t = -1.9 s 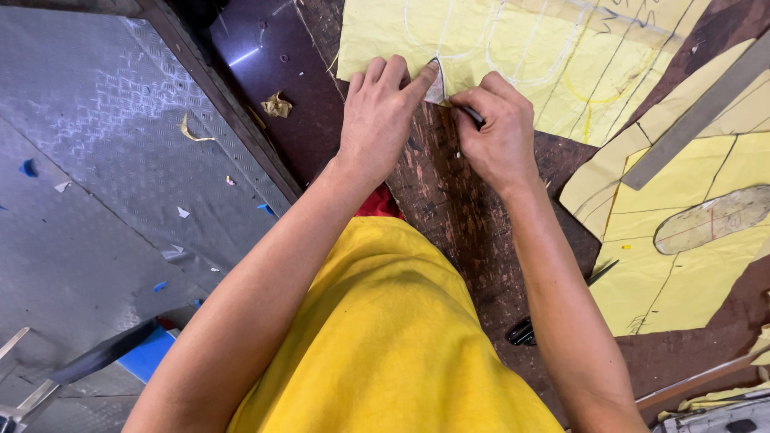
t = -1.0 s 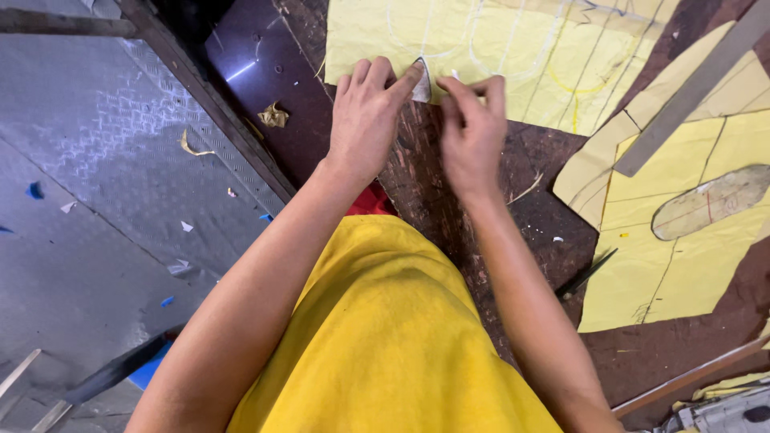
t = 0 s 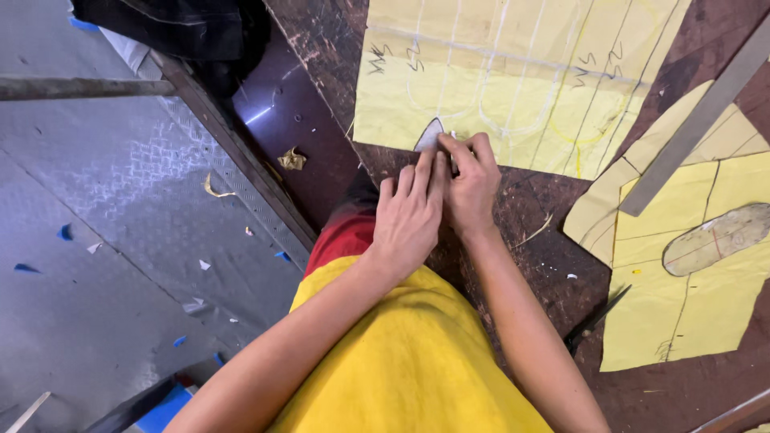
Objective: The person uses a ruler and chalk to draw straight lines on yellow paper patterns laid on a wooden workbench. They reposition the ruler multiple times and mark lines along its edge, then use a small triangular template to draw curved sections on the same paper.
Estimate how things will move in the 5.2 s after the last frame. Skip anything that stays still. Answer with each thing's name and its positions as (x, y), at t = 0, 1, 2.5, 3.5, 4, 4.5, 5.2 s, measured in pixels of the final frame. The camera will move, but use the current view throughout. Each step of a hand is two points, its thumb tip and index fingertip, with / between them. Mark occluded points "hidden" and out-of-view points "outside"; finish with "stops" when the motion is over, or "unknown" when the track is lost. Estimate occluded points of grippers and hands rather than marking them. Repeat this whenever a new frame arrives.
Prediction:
white chalk stick: (454, 136) (450, 158) (414, 141) (432, 117) (445, 108) (441, 110) (449, 106)
right hand: (438, 153)/(442, 134) (441, 161)/(439, 140) (418, 135)/(411, 130) (435, 113)/(433, 106) (448, 105)/(445, 99) (444, 107)/(443, 103) (454, 99)/(454, 99)

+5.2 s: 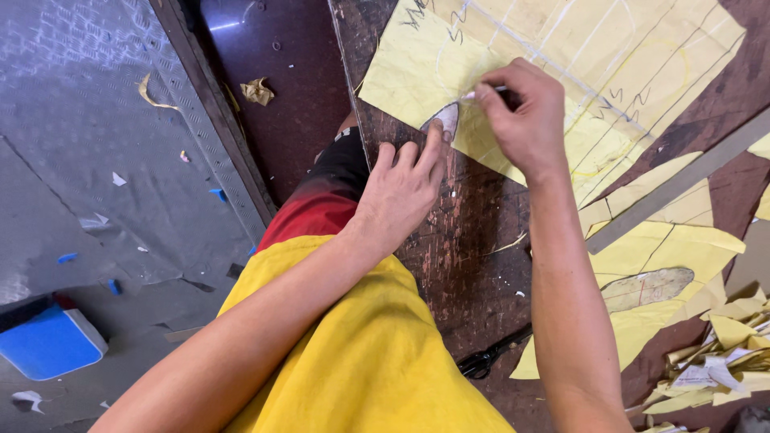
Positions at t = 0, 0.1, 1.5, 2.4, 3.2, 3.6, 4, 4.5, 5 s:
yellow paper pattern with white chalk lines: (568, 58) (568, 58) (568, 58) (587, 57) (617, 60) (628, 72) outside outside (739, 15)
small white triangular template: (445, 120) (444, 120) (448, 189) (469, 217) (469, 217) (469, 217) (472, 215) (476, 214) (472, 221)
left hand: (421, 182)/(435, 140) (421, 182)/(437, 139) (288, 46)/outside (382, 51)/outside (417, 51)/outside (532, 133)/(576, 24) outside (447, 68)/(526, 29) (529, 110)/(572, 32)
right hand: (482, 89)/(481, 89) (492, 88)/(491, 88) (437, 198)/(471, 176) (534, 183)/(579, 178) (544, 184)/(586, 181) (533, 198)/(559, 190) (437, 224)/(475, 195) (466, 219)/(489, 211) (460, 215)/(472, 209)

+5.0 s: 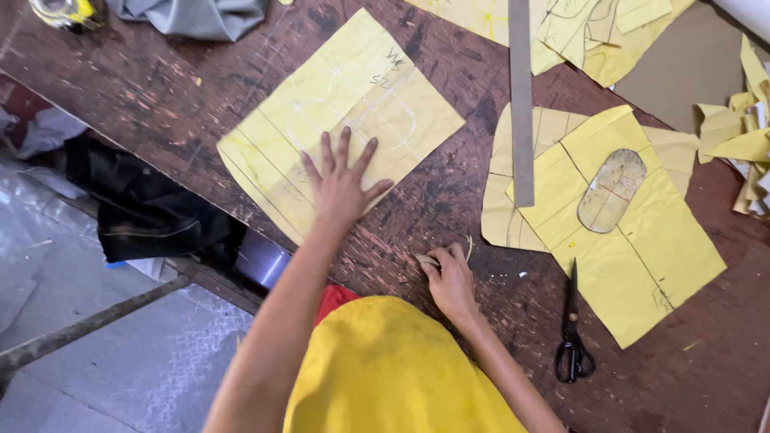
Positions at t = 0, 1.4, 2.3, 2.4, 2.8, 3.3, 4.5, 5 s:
yellow paper pattern with white chalk lines: (342, 126) (334, 189) stops
small white triangular template: (426, 261) (382, 213) stops
left hand: (391, 184)/(374, 142) (375, 229)/(381, 210) stops
right hand: (424, 263)/(431, 253) (393, 214)/(396, 208) (402, 223)/(396, 209) (402, 224)/(394, 209) (401, 225)/(393, 209) (399, 224)/(391, 210) (397, 222)/(390, 212) (393, 221)/(389, 211)

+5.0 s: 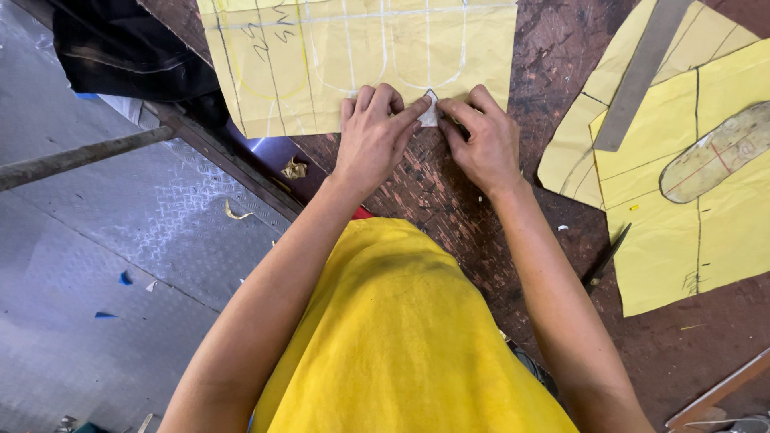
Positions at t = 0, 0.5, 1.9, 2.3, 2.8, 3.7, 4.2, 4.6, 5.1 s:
white chalk stick: hidden hidden (494, 153) (437, 94) (433, 90) (449, 122) (479, 122) (451, 107) (448, 106)
left hand: (414, 127)/(429, 98) (414, 126)/(429, 98) (415, 130)/(426, 105) (409, 130)/(424, 102) (408, 129)/(426, 100) (406, 128)/(423, 100) (406, 125)/(419, 98) (407, 132)/(426, 101) (422, 177)/(427, 124)
right hand: (441, 121)/(441, 105) (443, 121)/(441, 103) (506, 135)/(497, 136) (450, 90)/(447, 83) (442, 94)/(438, 84) (456, 122)/(451, 114) (472, 125)/(465, 117) (439, 123)/(443, 108) (436, 127)/(438, 110)

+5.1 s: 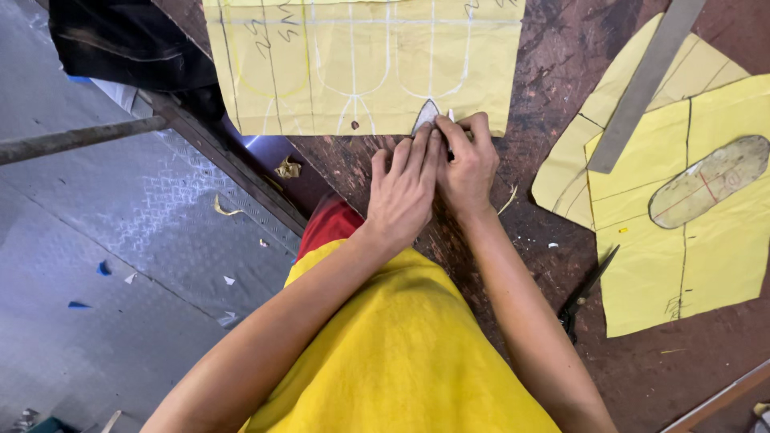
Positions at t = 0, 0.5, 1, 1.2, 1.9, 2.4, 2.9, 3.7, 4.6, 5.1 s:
yellow paper pattern with white chalk lines: (367, 48) (367, 48) (367, 48) (367, 48) (367, 48) (367, 48) (367, 48) (367, 48) (367, 48) (366, 2)
small white triangular template: (426, 117) (425, 116) (420, 112) (419, 110) (420, 115) (418, 115) (417, 114) (420, 109) (430, 144) (454, 154)
white chalk stick: (451, 117) (457, 103) (429, 88) (432, 92) (424, 100) (424, 99) (412, 116) (406, 131) (450, 110) (509, 131)
left hand: (420, 183)/(430, 132) (423, 177)/(423, 132) (421, 174)/(417, 133) (421, 171)/(417, 132) (422, 174)/(417, 136) (423, 173)/(415, 134) (421, 179)/(415, 136) (418, 172)/(412, 147) (388, 172)/(409, 132) (383, 104)/(366, 54)
right hand: (438, 136)/(441, 119) (460, 114)/(460, 93) (445, 96)/(438, 83) (445, 96)/(443, 90) (438, 100)/(434, 92) (436, 101)/(432, 93) (425, 114)/(421, 106) (423, 128)/(413, 119) (441, 144)/(440, 115) (476, 157)/(495, 135)

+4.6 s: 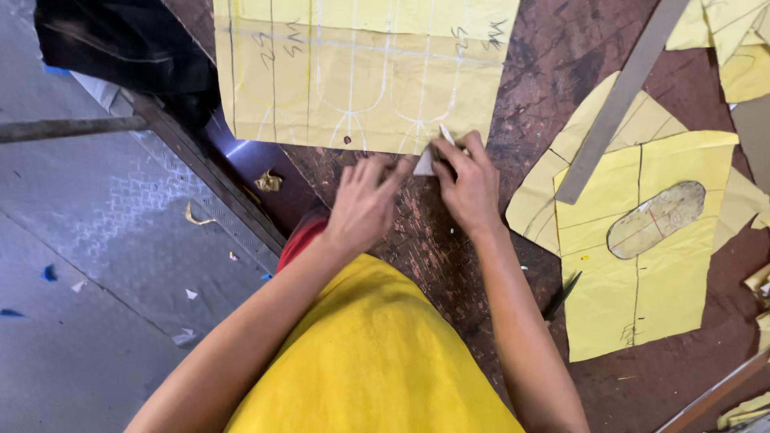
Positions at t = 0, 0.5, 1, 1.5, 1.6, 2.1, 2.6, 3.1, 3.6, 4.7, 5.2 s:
yellow paper pattern with white chalk lines: (361, 54) (386, 32) outside outside outside outside outside outside outside outside outside
small white triangular template: (425, 164) (446, 175) (461, 169) (478, 154) (487, 150) (475, 144) stops
white chalk stick: (446, 135) (499, 159) (496, 163) (511, 150) (521, 143) (428, 85) (485, 74) (569, 77) (485, 75) (498, 165) (633, 260)
long gray ruler: (624, 96) (624, 96) (624, 96) (624, 96) (624, 96) (624, 96) (624, 96) (624, 96) (624, 96) (624, 96) (640, 47)
left hand: (384, 187)/(407, 152) (384, 123)/(373, 76) (337, 54)/outside (374, 111)/(385, 36) (333, 92)/(362, 21) outside outside outside outside (440, 62)/(460, 33) (570, 143)/(584, 105)
right hand: (436, 164)/(437, 138) (467, 180)/(485, 161) (467, 177)/(485, 161) (470, 164)/(501, 144) (477, 152)/(508, 131) (381, 119)/(426, 78) (411, 82)/(467, 77) (518, 61)/(541, 66) (451, 74)/(478, 72) (466, 167)/(484, 159) (592, 238)/(618, 253)

